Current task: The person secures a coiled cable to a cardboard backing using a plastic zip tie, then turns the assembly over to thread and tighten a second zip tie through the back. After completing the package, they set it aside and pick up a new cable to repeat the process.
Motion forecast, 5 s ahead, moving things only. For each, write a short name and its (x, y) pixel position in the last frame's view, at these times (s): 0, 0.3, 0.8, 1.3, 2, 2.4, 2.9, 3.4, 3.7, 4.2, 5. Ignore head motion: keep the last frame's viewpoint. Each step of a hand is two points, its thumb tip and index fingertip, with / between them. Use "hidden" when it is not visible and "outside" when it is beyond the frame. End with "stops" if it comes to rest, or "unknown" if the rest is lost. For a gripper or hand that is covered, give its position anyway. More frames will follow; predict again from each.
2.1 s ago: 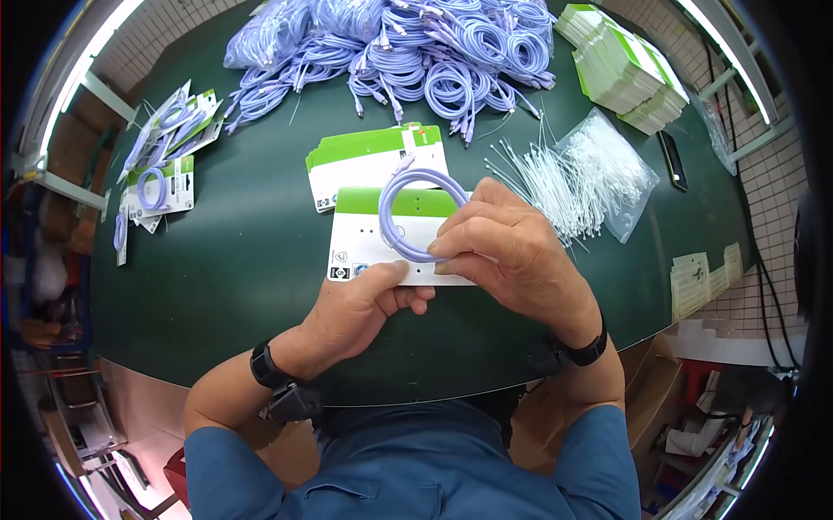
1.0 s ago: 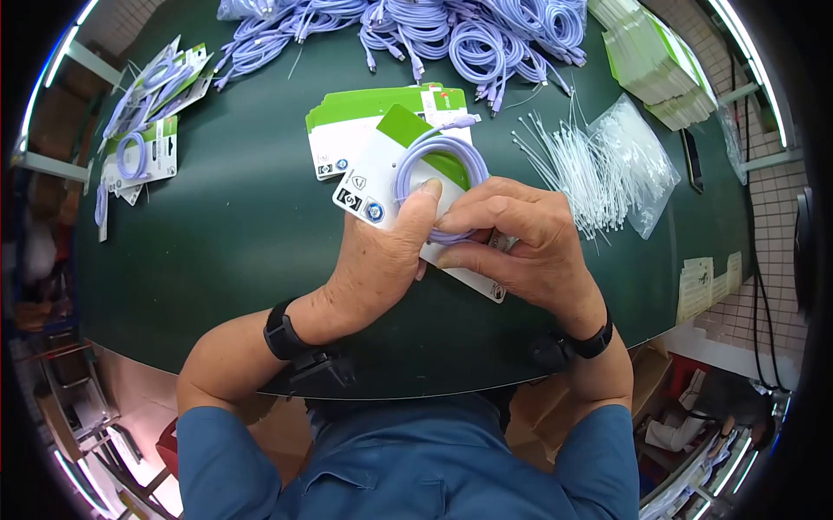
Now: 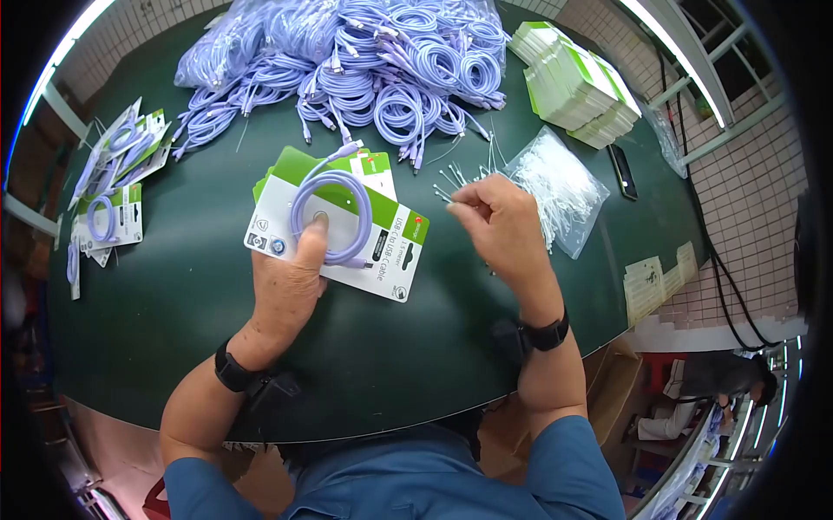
coiled lavender USB cable: (331, 217) (326, 214) (328, 219) (335, 231) (359, 270) (437, 364) (483, 389) (492, 403) stops
green and white backing card: (338, 225) (337, 221) (345, 226) (350, 235) (360, 265) (406, 341) (417, 364) (416, 382) stops
white plastic zip tie: hidden hidden hidden (461, 215) (542, 163) (483, 211) (456, 236) (475, 303) (452, 326) (439, 317) (451, 301)
left hand: (321, 216)/(321, 182) (316, 221)/(315, 189) (325, 221)/(318, 177) (332, 237)/(321, 202) (347, 278)/(339, 250) (381, 340)/(402, 317) (389, 362)/(422, 346) (390, 371)/(421, 359) stops
right hand: (452, 217)/(457, 204) (471, 227)/(480, 223) (470, 213)/(476, 213) (471, 212)/(472, 209) (540, 162)/(547, 163) (484, 187)/(477, 180) (444, 229)/(433, 216) (415, 323)/(410, 309) (407, 333)/(411, 326) (404, 334)/(405, 324) (409, 328)/(413, 320)

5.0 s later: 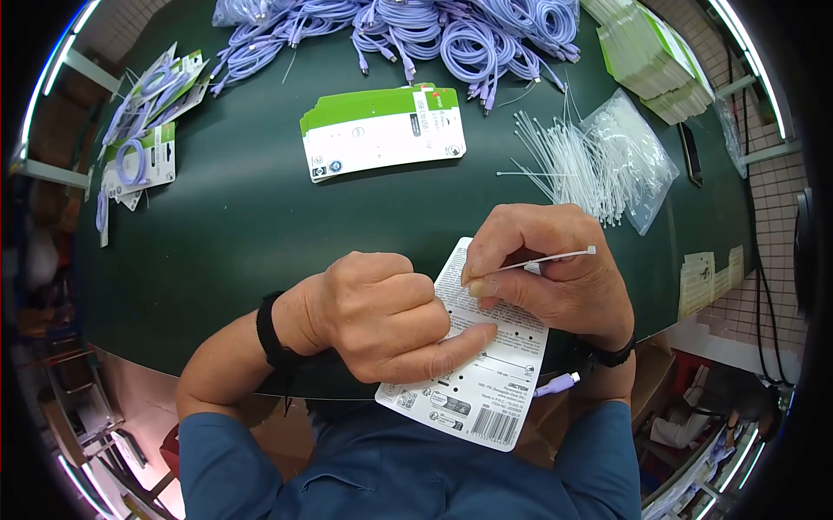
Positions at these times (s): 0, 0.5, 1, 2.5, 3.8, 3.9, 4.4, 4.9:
coiled lavender USB cable: (554, 385) (556, 381) (562, 366) (426, 125) (458, 141) (458, 138) (457, 130) (457, 130)
green and white backing card: (471, 351) (470, 351) (473, 340) (444, 129) (456, 143) (458, 139) (459, 131) (460, 131)
white plastic zip tie: (530, 263) (519, 279) (490, 238) (420, 232) (463, 250) (465, 257) (465, 270) (457, 274)
left hand: (445, 333)/(480, 322) (443, 332)/(478, 320) (452, 317)/(484, 301) (424, 140)/(405, 124) (436, 164)/(430, 148) (438, 167)/(431, 149) (440, 157)/(426, 131) (445, 156)/(433, 132)
right hand: (476, 288)/(483, 280) (473, 299)/(477, 289) (478, 277)/(467, 237) (428, 263)/(428, 263) (463, 212)/(459, 206) (462, 213)/(461, 209) (453, 224)/(464, 225) (438, 240)/(451, 242)

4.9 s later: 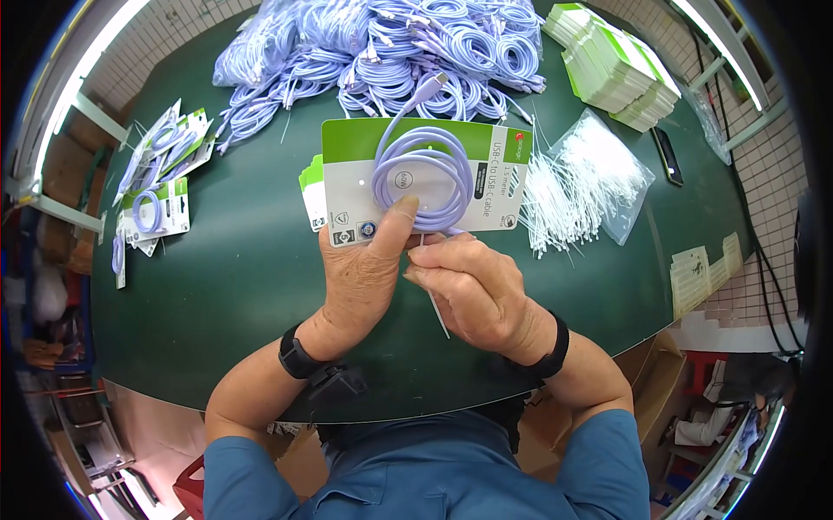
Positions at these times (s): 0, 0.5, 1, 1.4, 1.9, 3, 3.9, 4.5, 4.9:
coiled lavender USB cable: (422, 179) (432, 189) (430, 190) (432, 191) (428, 190) (437, 192) (459, 229) (451, 226) (459, 234)
green and white backing card: (424, 179) (434, 191) (434, 192) (435, 192) (429, 190) (439, 196) (469, 229) stops
white plastic zip tie: (432, 296) (463, 248) (451, 249) (442, 250) (431, 252) (432, 254) (448, 280) (447, 265) hidden
left hand: (413, 201)/(403, 183) (415, 214)/(414, 200) (422, 212)/(425, 198) (422, 219)/(420, 207) (415, 214)/(411, 193) (425, 221)/(426, 215) (440, 247)/(435, 209) (441, 253)/(434, 208) (446, 252)/(438, 212)
right hand: (416, 270)/(423, 270) (433, 245)/(452, 237) (455, 216)/(443, 198) (453, 254)/(433, 244) (447, 264)/(439, 261) (440, 248)/(437, 241) (518, 199)/(498, 190) (479, 261)/(460, 190) (457, 233)/(462, 206)

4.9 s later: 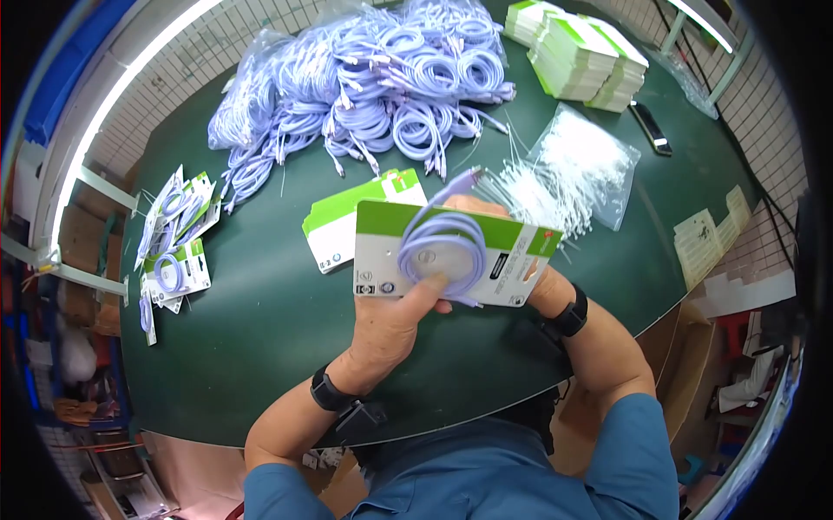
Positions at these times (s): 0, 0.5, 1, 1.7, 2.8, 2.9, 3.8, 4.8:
coiled lavender USB cable: (442, 255) (406, 254) (409, 244) (423, 281) (428, 258) stops
green and white backing card: (453, 255) (427, 247) (428, 240) (418, 264) (422, 242) (425, 240) (432, 238) (446, 250)
white plastic zip tie: hidden hidden hidden (417, 240) (417, 230) (418, 228) (425, 225) (426, 232)
left hand: (433, 274)/(422, 239) (415, 264)/(401, 235) (371, 273)/(320, 227) (396, 276)/(408, 239) (405, 264)/(408, 254) (405, 262)/(408, 252) (409, 259)/(412, 247) (406, 265)/(411, 254)
right hand: (441, 254)/(443, 229) (471, 208)/(475, 211) (463, 232)/(462, 216) (428, 270)/(423, 251) (441, 248)/(441, 235) (441, 249)/(444, 236) (452, 250)/(457, 243) (512, 193)/(515, 186)

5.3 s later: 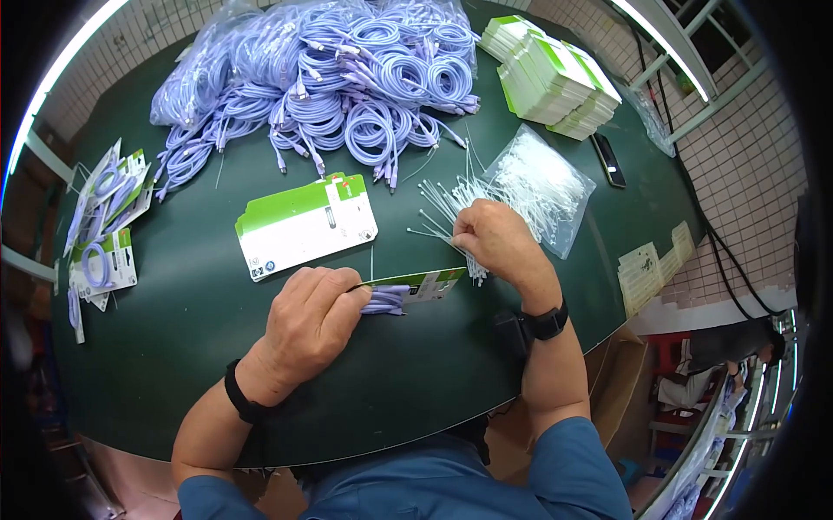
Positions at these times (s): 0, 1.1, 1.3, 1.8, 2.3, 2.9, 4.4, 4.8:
coiled lavender USB cable: (383, 300) (395, 322) (387, 320) (383, 325) (388, 326) stops
green and white backing card: (398, 286) (409, 311) (401, 310) (399, 314) (401, 315) stops
white plastic zip tie: (372, 265) (387, 283) (378, 281) (376, 285) (377, 296) hidden hidden hidden
white plastic zip tie: hidden (423, 223) (409, 236) (392, 225) (388, 246) (380, 256) (388, 342) (388, 331)
left hand: (353, 301)/(360, 294) (366, 320)/(376, 316) (358, 318)/(367, 313) (355, 323)/(362, 319) (361, 327)/(366, 318) (361, 330)/(365, 321) stops
right hand: (459, 241)/(463, 235) (421, 225)/(422, 231) (405, 235)/(409, 242) (395, 240)/(398, 248) (382, 253)/(383, 253) (371, 265)/(375, 265) (378, 296)/(366, 300) (376, 298)/(363, 296)

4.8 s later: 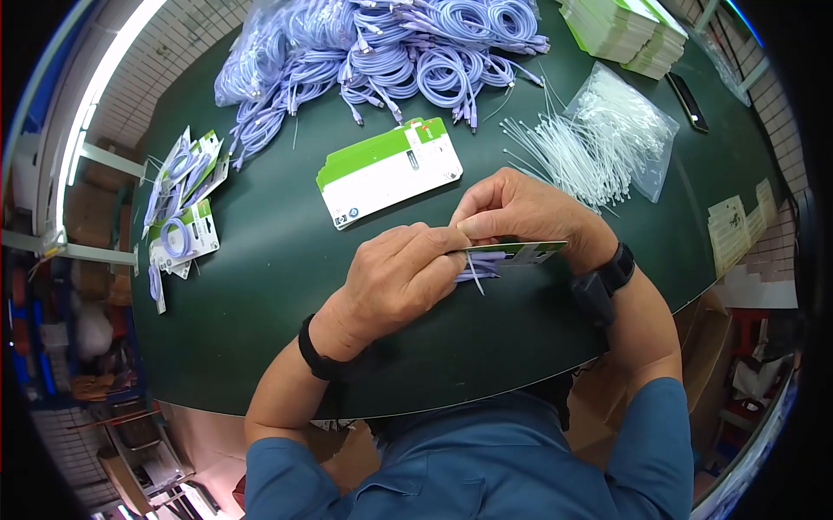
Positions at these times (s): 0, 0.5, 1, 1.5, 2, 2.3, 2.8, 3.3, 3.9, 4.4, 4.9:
coiled lavender USB cable: (476, 265) (452, 259) (434, 252) (450, 257) (456, 261) (452, 258) (434, 263) (438, 268) (442, 269) (436, 265) (440, 261)
green and white backing card: (492, 252) (466, 255) (444, 252) (459, 256) (466, 262) (462, 260) (441, 265) (444, 271) (448, 271) (444, 266) (448, 259)
white plastic zip tie: hidden hidden hidden hidden (470, 286) (469, 286) (452, 291) (456, 297) (459, 298) (454, 292) hidden
white plastic zip tie: (474, 270) (435, 190) (422, 191) (432, 187) (450, 203) (445, 207) (401, 199) (408, 200) (412, 198) (421, 234) (431, 273)
left hand: (452, 270)/(454, 260) (434, 248)/(434, 233) (420, 239)/(421, 225) (429, 240)/(433, 226) (434, 246)/(436, 233) (432, 244)/(433, 228) (414, 246)/(416, 229) (421, 253)/(424, 236) (425, 255)/(427, 238) (420, 246)/(422, 229) (430, 244)/(432, 227)
right hand: (461, 235)/(448, 234) (471, 214)/(460, 187) (451, 231)/(434, 227) (450, 220)/(440, 197) (444, 220)/(441, 206) (439, 211)/(445, 203) (406, 199)/(409, 190) (414, 198)/(419, 191) (419, 196)/(423, 192) (423, 221)/(408, 211) (439, 267)/(420, 256)

